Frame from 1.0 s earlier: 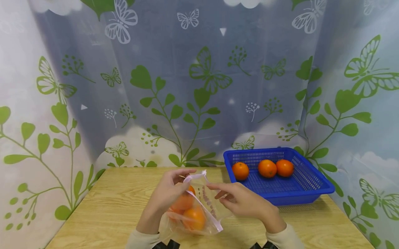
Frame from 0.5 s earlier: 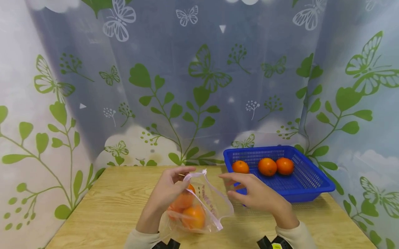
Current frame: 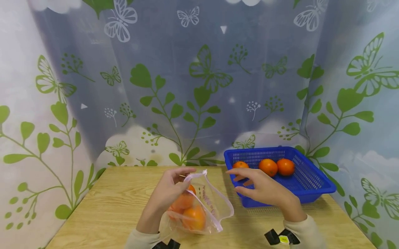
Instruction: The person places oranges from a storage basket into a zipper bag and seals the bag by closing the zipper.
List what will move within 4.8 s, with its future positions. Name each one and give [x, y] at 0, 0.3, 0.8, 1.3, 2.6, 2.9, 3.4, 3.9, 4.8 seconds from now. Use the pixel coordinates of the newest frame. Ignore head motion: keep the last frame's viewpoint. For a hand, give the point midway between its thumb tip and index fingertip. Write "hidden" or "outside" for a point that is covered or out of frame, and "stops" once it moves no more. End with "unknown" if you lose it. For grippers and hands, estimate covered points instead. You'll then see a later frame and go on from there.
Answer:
left hand: [195, 172] [196, 173] [197, 175] [196, 176] [197, 177] [198, 178] [198, 177] [197, 179] [197, 184]
right hand: [229, 178] [234, 173] [238, 168] [244, 161] [238, 163] [237, 165] [235, 166] [235, 169] [234, 163]

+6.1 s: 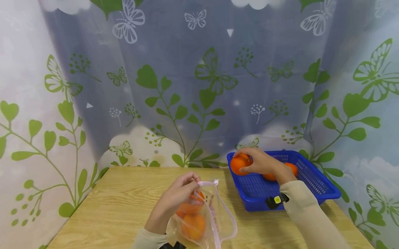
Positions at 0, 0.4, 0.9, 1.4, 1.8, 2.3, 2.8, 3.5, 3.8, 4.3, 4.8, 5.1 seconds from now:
orange: [241, 164] [238, 168] [235, 178] [234, 180] [232, 184] [232, 190] [231, 194] [232, 197] [231, 199] [228, 206] [226, 214] [225, 215]
right hand: [235, 162] [232, 167] [230, 176] [230, 178] [228, 182] [227, 188] [227, 192] [227, 195] [227, 196] [223, 203] [219, 212] [218, 213]

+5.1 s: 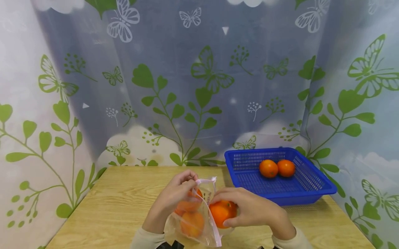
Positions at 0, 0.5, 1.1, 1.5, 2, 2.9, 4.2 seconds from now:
orange: [222, 212] [222, 215] [217, 221] [214, 221] [212, 222] [207, 224] [208, 220]
right hand: [215, 211] [214, 212] [211, 218] [207, 219] [206, 218] [215, 214] [221, 194]

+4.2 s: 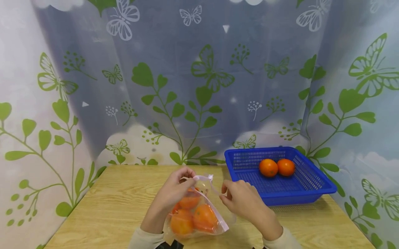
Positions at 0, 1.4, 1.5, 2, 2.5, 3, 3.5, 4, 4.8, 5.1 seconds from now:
orange: [286, 167] [286, 167] [286, 167] [286, 167] [286, 167] [286, 167] [286, 168] [286, 171] [284, 174] [284, 176]
right hand: [221, 193] [222, 188] [225, 185] [242, 168] [262, 159] [274, 160] [278, 163] [280, 166] [279, 172] [279, 172]

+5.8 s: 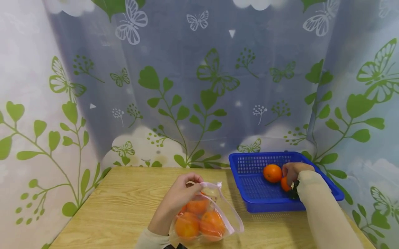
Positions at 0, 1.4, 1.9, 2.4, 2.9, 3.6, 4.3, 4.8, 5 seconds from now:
orange: [289, 183] [267, 172] [259, 174] [256, 182] [252, 189] [253, 192] [242, 194] [232, 198] [231, 200]
right hand: [285, 178] [265, 170] [256, 174] [253, 182] [250, 187] [249, 191] [241, 194] [234, 199] [232, 201]

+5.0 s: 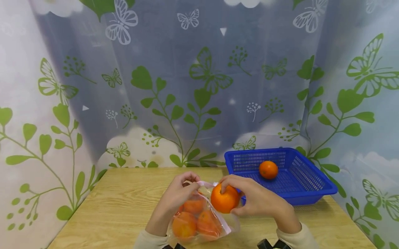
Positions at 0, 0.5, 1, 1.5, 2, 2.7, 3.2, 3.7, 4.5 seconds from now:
orange: [224, 198] [220, 202] [216, 203] [213, 203] [211, 202] [198, 203] [189, 208] [187, 210] [192, 207]
right hand: [227, 199] [222, 203] [214, 204] [208, 200] [208, 198] [210, 198] [211, 202] [209, 200] [214, 195]

